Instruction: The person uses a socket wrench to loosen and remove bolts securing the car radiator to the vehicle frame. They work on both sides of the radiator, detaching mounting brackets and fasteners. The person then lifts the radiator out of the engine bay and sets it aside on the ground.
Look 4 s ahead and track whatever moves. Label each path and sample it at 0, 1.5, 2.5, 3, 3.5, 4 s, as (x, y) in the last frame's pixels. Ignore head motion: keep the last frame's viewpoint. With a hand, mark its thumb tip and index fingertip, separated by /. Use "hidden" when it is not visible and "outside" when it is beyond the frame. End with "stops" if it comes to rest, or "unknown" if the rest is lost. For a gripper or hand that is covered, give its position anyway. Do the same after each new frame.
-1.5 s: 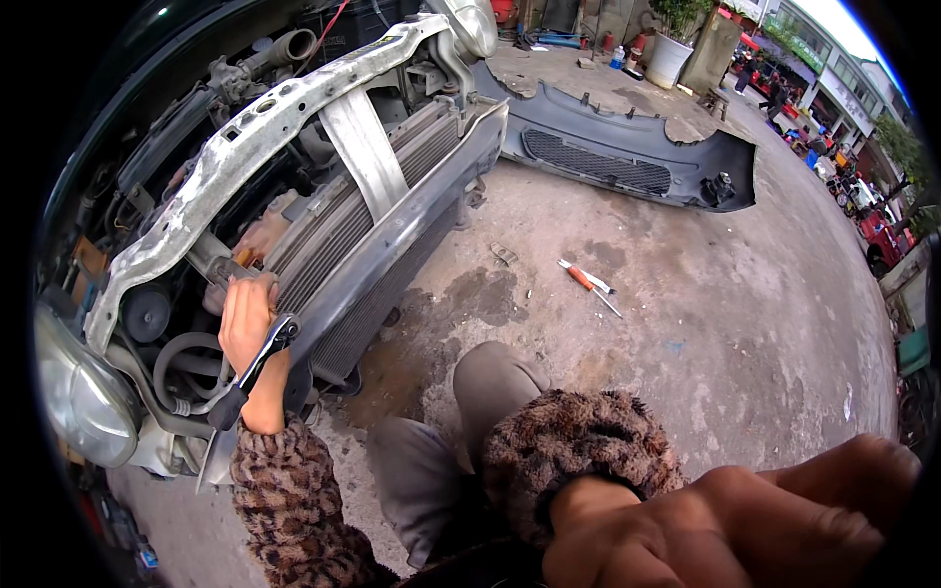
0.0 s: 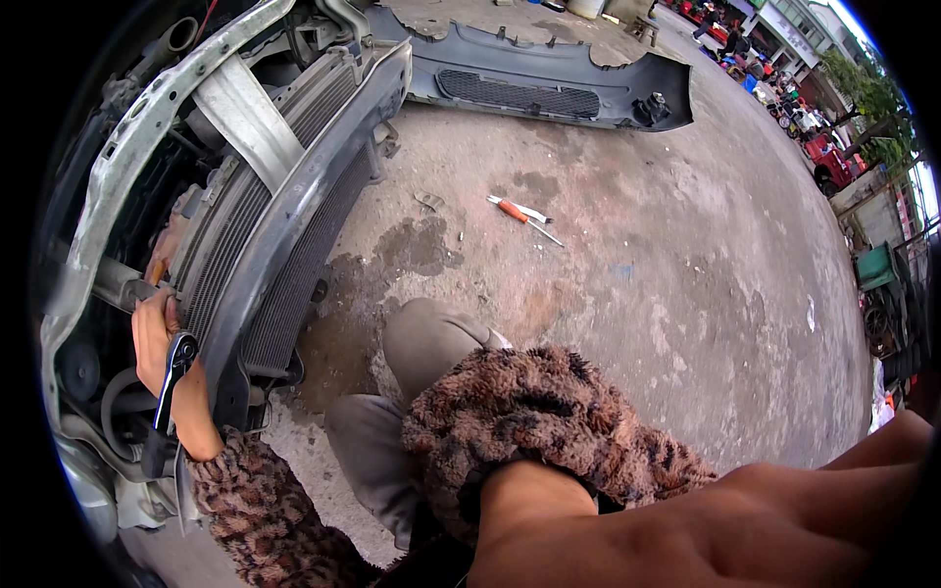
ratchet socket wrench with extension bar: (174, 375) (187, 353) (210, 309) hidden hidden hidden
left hand: (166, 302)/(162, 294) (183, 327)/(173, 302) (182, 341)/(185, 309) (186, 343)/(194, 312) (186, 344)/(188, 315) (201, 344)/(188, 323)
right hand: outside/(827, 587) (174, 415)/(192, 353) (255, 288)/(262, 248) (182, 256)/(183, 202) (144, 307)/(144, 298) (123, 449)/(129, 438)

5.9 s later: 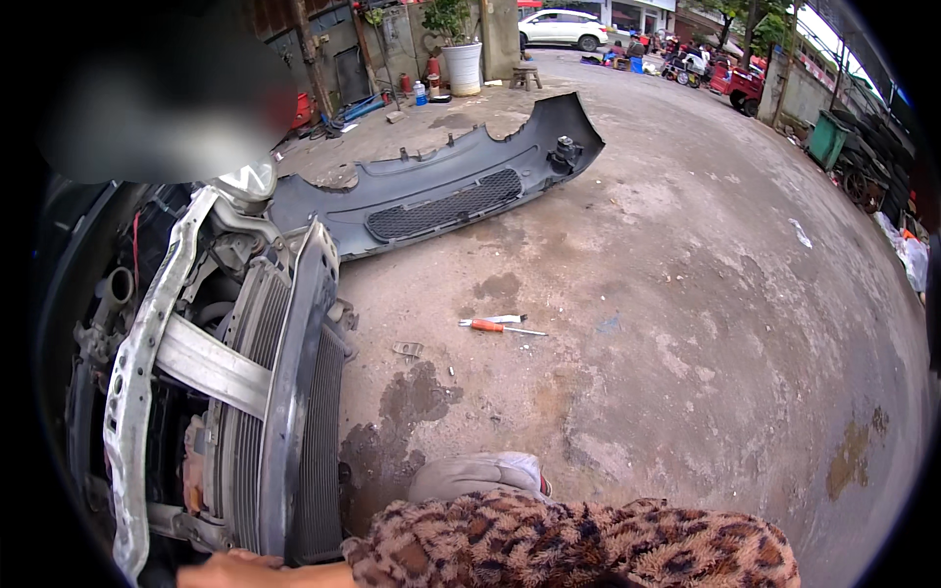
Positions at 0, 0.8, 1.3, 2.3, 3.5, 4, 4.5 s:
ratchet socket wrench with extension bar: hidden (280, 573) (218, 583) (256, 583) (268, 585) outside (283, 578)
left hand: outside (304, 563)/(279, 546) (293, 561)/(264, 544) (190, 508)/(181, 506) (189, 507)/(183, 501) (191, 494)/(182, 493) (191, 499)/(187, 492)
right hand: outside (207, 498)/(199, 499) outside (202, 556)/(191, 540) (198, 547)/(199, 539) outside (284, 576)/(244, 558)

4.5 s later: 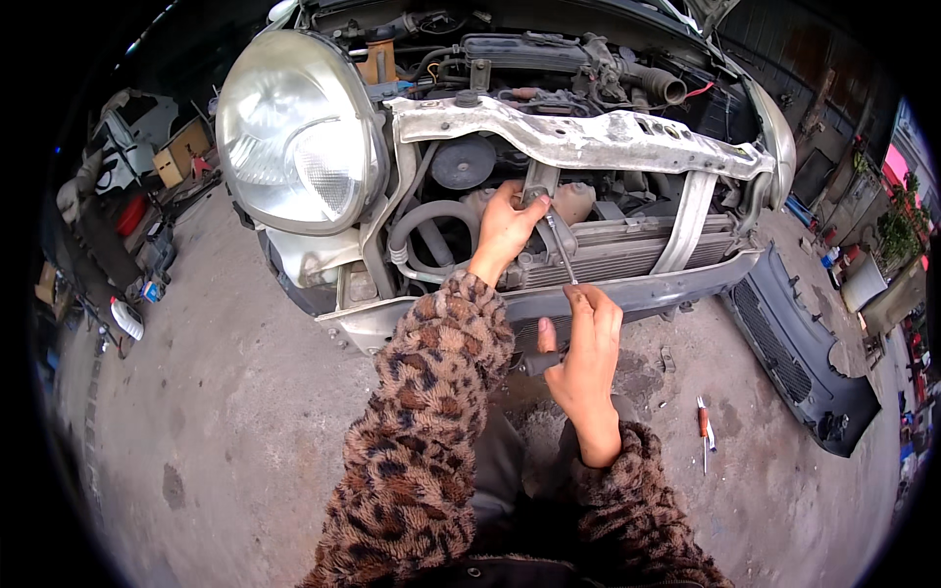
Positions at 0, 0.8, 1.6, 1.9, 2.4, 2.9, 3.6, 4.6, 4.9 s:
ratchet socket wrench with extension bar: (559, 323) (612, 298) (526, 325) (506, 334) (533, 336) (556, 318) (594, 307) (556, 294) (545, 292)
left hand: (546, 199)/(535, 189) (536, 197)/(526, 190) (514, 181)/(514, 177) (507, 178)/(502, 171) (492, 184)/(494, 174) (455, 182)/(459, 173) (466, 180)/(470, 181) (527, 195)/(524, 215) (528, 197)/(528, 211)
right hand: (551, 322)/(575, 282) (590, 285)/(578, 271) (544, 315)/(550, 301) (523, 323)/(530, 318) (541, 324)/(548, 314) (548, 348)/(557, 331) (586, 334)/(593, 311) (575, 250)/(564, 261) (569, 247)/(557, 247)

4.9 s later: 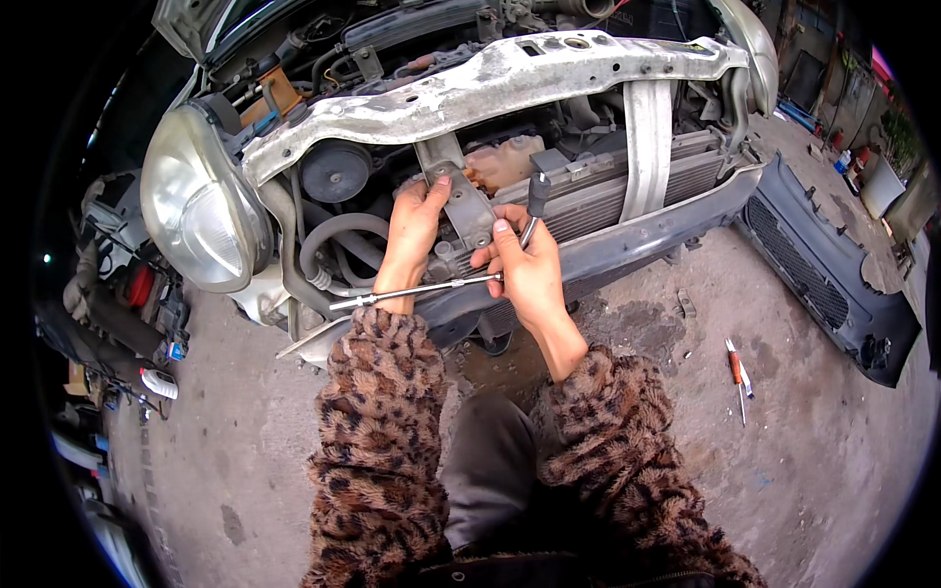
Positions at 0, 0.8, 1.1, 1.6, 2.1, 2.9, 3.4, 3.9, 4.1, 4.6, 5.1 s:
ratchet socket wrench with extension bar: (488, 278) (484, 274) (485, 270) (489, 269) (495, 274) (494, 273) (498, 276) (511, 285) (501, 285) (504, 278) (511, 277)
left hand: (449, 174)/(460, 188) (449, 176)/(451, 199) (453, 175)/(448, 200) (457, 171)/(453, 195) (440, 172)/(444, 198) (441, 163)/(454, 196) (451, 176)/(451, 197) (457, 172)/(462, 189) (456, 169)/(460, 187) (452, 174)/(461, 191) (448, 180)/(453, 208)
right hand: (503, 220)/(494, 222) (503, 220)/(494, 219) (502, 220)/(494, 218) (507, 217)/(495, 218) (503, 213)/(489, 221) (496, 207)/(486, 226) (495, 204)/(491, 227) (498, 208)/(506, 243) (498, 209)/(498, 238) (502, 205)/(495, 225) (501, 207)/(499, 221)

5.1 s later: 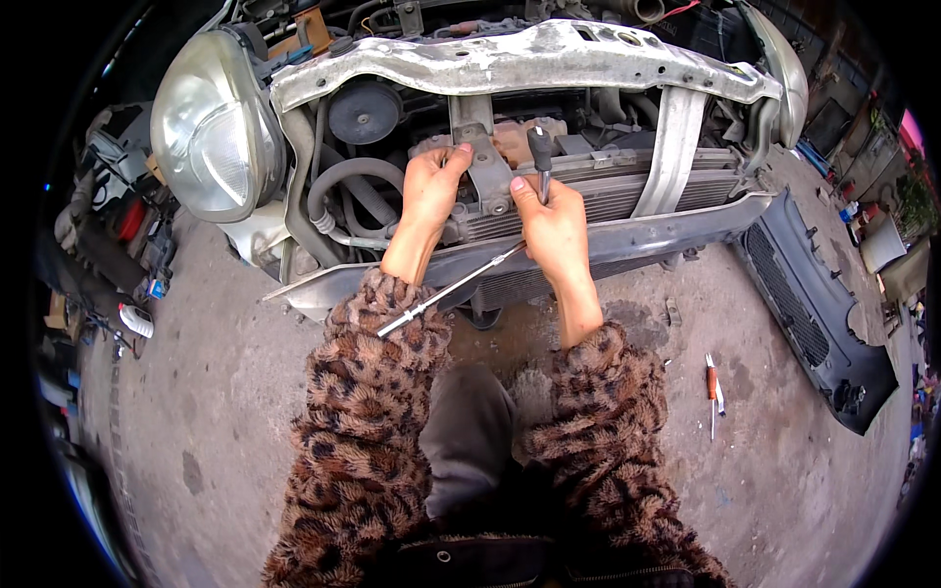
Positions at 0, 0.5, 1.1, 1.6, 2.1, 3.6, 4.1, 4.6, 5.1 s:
ratchet socket wrench with extension bar: (516, 248) (509, 246) (485, 246) (487, 246) (497, 245) (525, 320) (580, 367) (634, 410) (627, 403)
small grey metal mounting bracket: (488, 171) (488, 171) (488, 171) (488, 171) (488, 167) (433, 249) (420, 393) (406, 372) (402, 378)
left hand: (468, 143)/(468, 172) (481, 145)/(474, 171) (463, 144)/(460, 166) (463, 148)/(462, 166) (472, 150)/(465, 172) (406, 240)/(435, 239) (412, 384)/(413, 396) (408, 375)/(407, 386) (391, 384)/(392, 381)
right hand: (518, 178)/(512, 192) (517, 178)/(508, 191) (505, 174)/(504, 199) (506, 177)/(502, 195) (512, 175)/(510, 193) (471, 259)/(481, 267) (562, 316)/(561, 313) (637, 365)/(642, 362) (630, 361)/(637, 358)

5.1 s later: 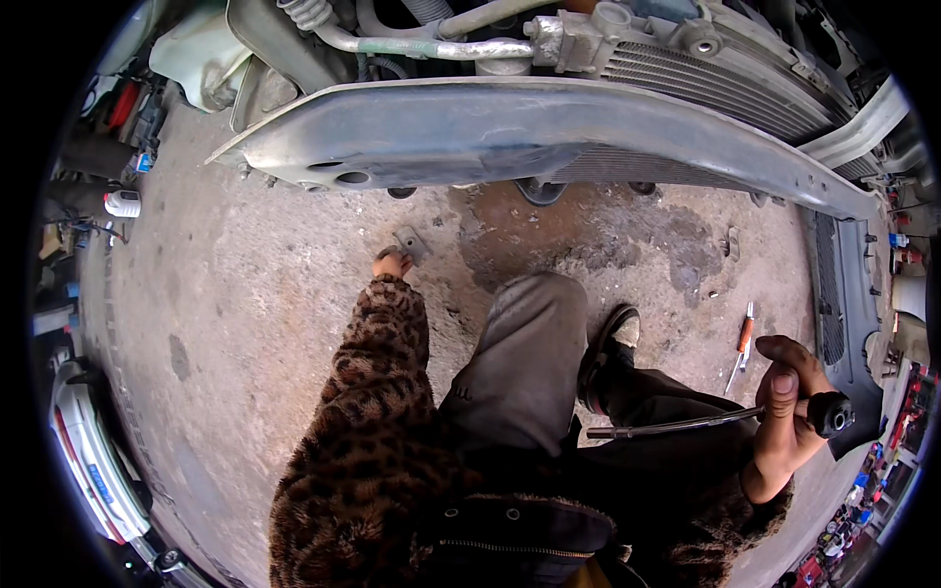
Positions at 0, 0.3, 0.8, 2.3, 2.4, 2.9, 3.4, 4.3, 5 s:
ratchet socket wrench with extension bar: (747, 413) (745, 421) (746, 402) (708, 423) (710, 418) (718, 75) (626, 159) stops
car radiator and condenser assembly: (713, 88) (713, 88) (713, 88) (713, 88) (713, 88) (735, 92) (709, 76) stops
left hand: (396, 248)/(397, 244) (376, 238)/(377, 236) (480, 300)/(483, 297) (432, 242)/(412, 234) (475, 262)/(469, 249) (596, 24)/outside outside/(521, 8) outside/(505, 4) outside/(503, 0)
right hand: (780, 368)/(769, 348) (778, 375)/(767, 354) (775, 342)/(768, 323) (723, 380)/(721, 356) (727, 375)/(724, 349) (735, 113)/(746, 60) (689, 78)/(705, 49) (680, 83)/(697, 47) (683, 85)/(701, 46)

